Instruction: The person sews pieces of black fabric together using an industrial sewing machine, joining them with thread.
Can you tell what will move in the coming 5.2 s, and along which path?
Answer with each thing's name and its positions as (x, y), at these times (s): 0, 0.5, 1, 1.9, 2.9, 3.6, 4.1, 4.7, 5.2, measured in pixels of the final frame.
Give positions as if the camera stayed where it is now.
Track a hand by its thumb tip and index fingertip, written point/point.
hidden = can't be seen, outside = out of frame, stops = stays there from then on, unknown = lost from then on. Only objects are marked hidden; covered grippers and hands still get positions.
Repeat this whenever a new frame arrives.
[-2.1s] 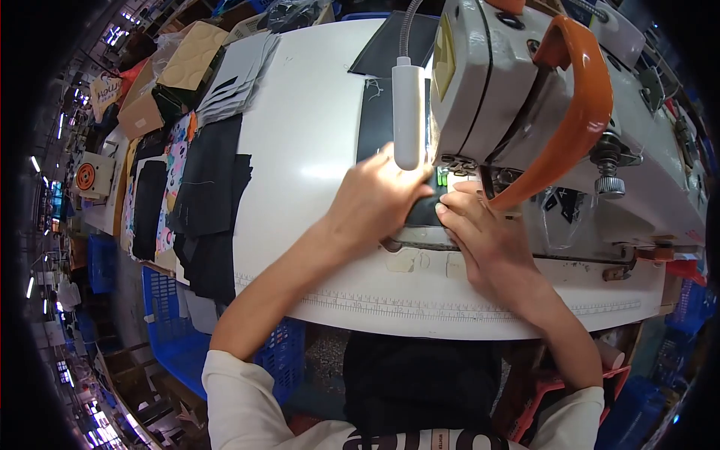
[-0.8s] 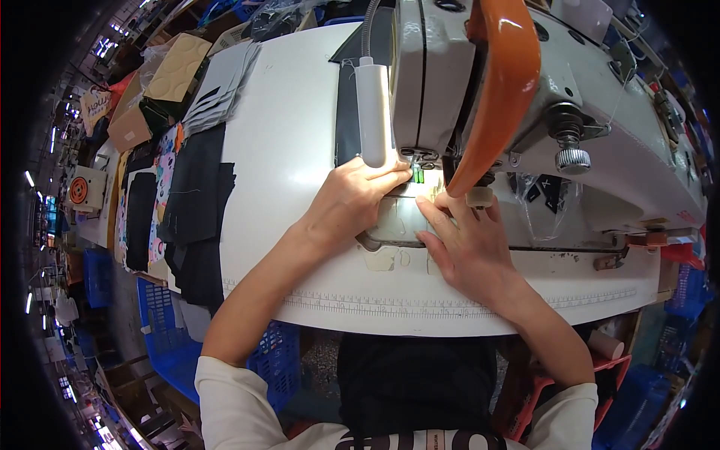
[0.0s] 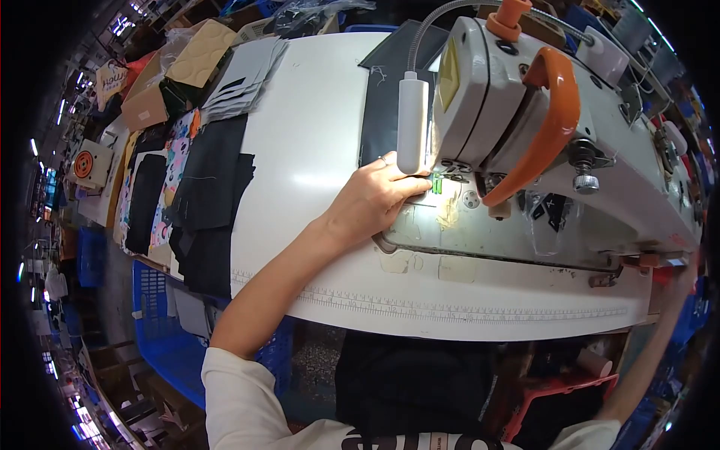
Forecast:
black fabric panel with grey lining: (388, 133) (389, 132) (356, 210) (358, 213) (358, 213) (358, 211) (356, 212) (354, 211) (364, 212)
small black label: hidden hidden hidden hidden hidden (448, 230) (434, 220) (436, 217) hidden
left hand: (411, 197)/(426, 185) (415, 205)/(426, 187) (400, 262)/(403, 236) (412, 230)/(416, 224) (439, 242)/(435, 231) (440, 232)/(437, 226) (425, 214)/(420, 215) (424, 215)/(419, 214) (405, 252)/(426, 232)
right hand: (693, 245)/(687, 230) (686, 252)/(682, 237) (487, 286)/(484, 274) (570, 234)/(572, 222) (566, 214)/(571, 206) (447, 239)/(445, 235) (435, 273)/(432, 249) (433, 281)/(432, 253) (432, 280)/(440, 261)

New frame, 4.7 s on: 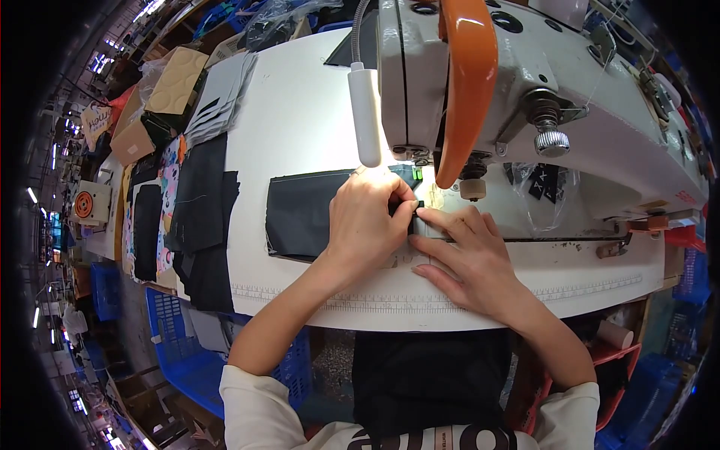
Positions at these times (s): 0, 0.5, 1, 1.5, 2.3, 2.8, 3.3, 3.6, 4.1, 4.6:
black fabric panel with grey lining: (335, 211) (343, 212) (344, 214) (340, 215) (338, 204) (337, 175) (336, 166) (338, 153) (333, 154) (332, 152)
left hand: (407, 206)/(402, 205) (392, 246)/(408, 224) (391, 262)/(410, 230) (398, 259)/(409, 226) (390, 247)/(404, 231) (381, 217)/(401, 200) (381, 205)/(401, 191) (386, 187)/(402, 176) stops
right hand: (424, 272)/(418, 244) (424, 272)/(428, 251) (443, 255)/(440, 234) (440, 265)/(431, 248) (431, 269)/(425, 242) (425, 248)/(423, 209) (425, 244)/(425, 202) (427, 240)/(425, 201) unknown

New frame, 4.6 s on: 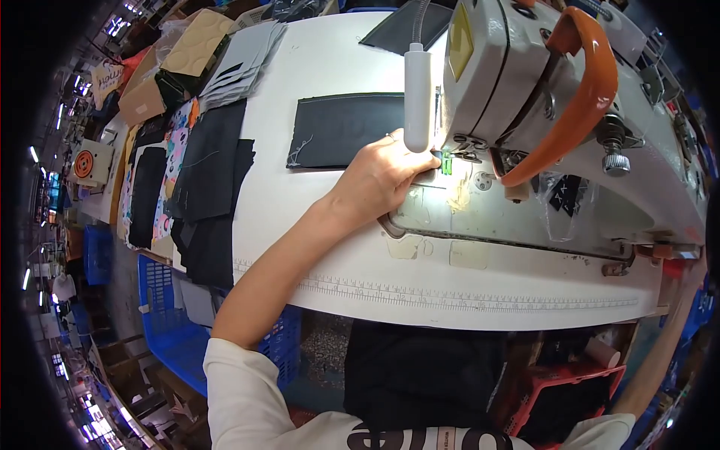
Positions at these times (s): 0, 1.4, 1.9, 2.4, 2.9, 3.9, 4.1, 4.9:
black fabric panel with grey lining: (363, 132) (379, 224) (383, 219) (388, 220) (391, 221) (406, 240) stops
left hand: (419, 174)/(436, 165) (402, 192)/(405, 162) (437, 208)/(447, 198) (430, 220)/(450, 207) (423, 213)/(436, 177) (427, 237)/(444, 207) (410, 243)/(434, 221) (417, 267)/(435, 242)
right hand: (703, 245)/(701, 229) (459, 236)/(453, 215) (610, 274)/(612, 267) (614, 267)/(622, 260) (533, 264)/(538, 247) (465, 277)/(457, 255) (459, 294)/(452, 277) (460, 301)/(459, 281)

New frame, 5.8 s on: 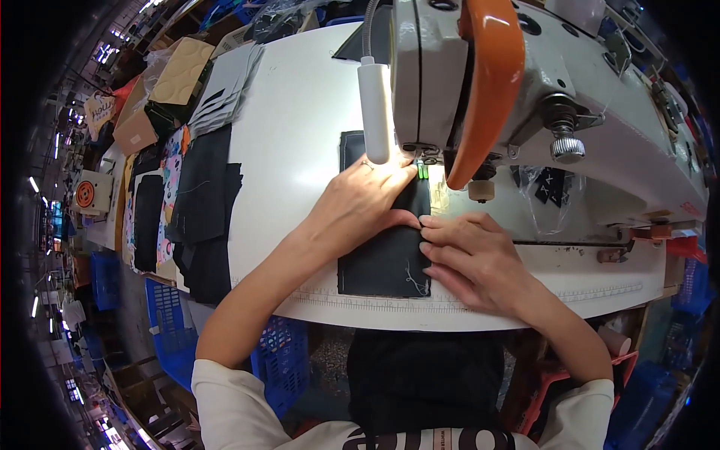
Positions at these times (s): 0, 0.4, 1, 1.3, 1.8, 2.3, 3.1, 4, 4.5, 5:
black fabric panel with grey lining: (384, 211) (389, 212) (388, 213) (386, 215) (387, 214) (385, 210) (382, 188) (375, 136) (365, 117) (352, 138)
left hand: (409, 225)/(410, 170) (407, 297)/(416, 271) (398, 291)/(413, 278) (406, 302)/(413, 284) (407, 304)/(413, 286) (403, 296)/(418, 279) (410, 241)/(410, 201) (394, 218)/(411, 196) (398, 189)/(408, 179) (384, 215)/(370, 181)
right hand: (436, 270)/(428, 250) (468, 292)/(460, 270) (440, 311)/(431, 295) (440, 311)/(432, 294) (444, 311)/(435, 296) (439, 306)/(433, 287) (433, 294)/(427, 266) (433, 227)/(429, 199) (432, 231)/(426, 198) (444, 245)/(434, 219)

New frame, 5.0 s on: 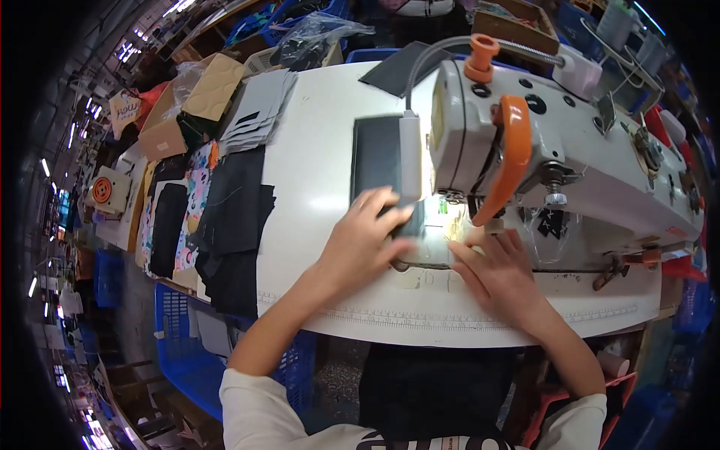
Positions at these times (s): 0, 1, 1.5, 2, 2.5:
black fabric panel with grey lining: (385, 174) (306, 260) (296, 266) (306, 271) (306, 267)
right hand: (459, 270)/(452, 248) (329, 249)/(334, 225) (372, 194)/(334, 208) (379, 192)/(330, 214) (372, 196)/(334, 210)

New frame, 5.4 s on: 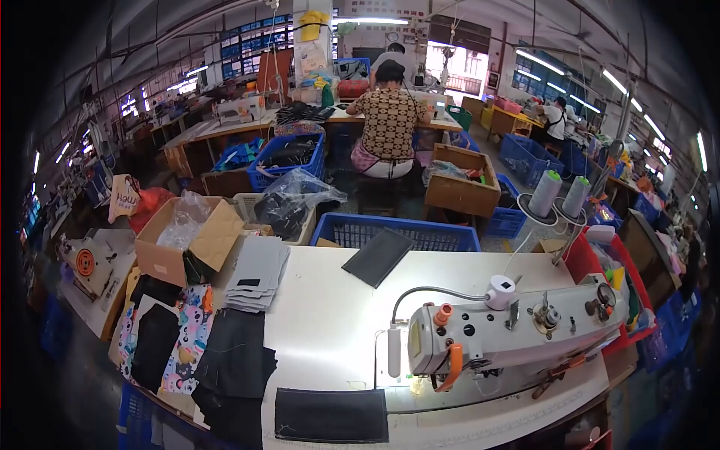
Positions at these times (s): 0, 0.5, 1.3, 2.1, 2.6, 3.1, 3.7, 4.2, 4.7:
black fabric panel with grey lining: (332, 415) (332, 415) (332, 415) (332, 415) (331, 413) (337, 401) (360, 363) (361, 362) (365, 355)
left hand: (342, 397)/(334, 388) (337, 401)/(329, 391) (333, 412)/(325, 400) outside (373, 423)/(370, 414) (379, 425)/(387, 408) (385, 409)/(392, 400) (397, 404)/(394, 392) (385, 396)/(389, 383)
right hand: outside (468, 448)/outside outside outside/(460, 449) outside outside outside outside/(427, 449) (454, 418)/(456, 413)

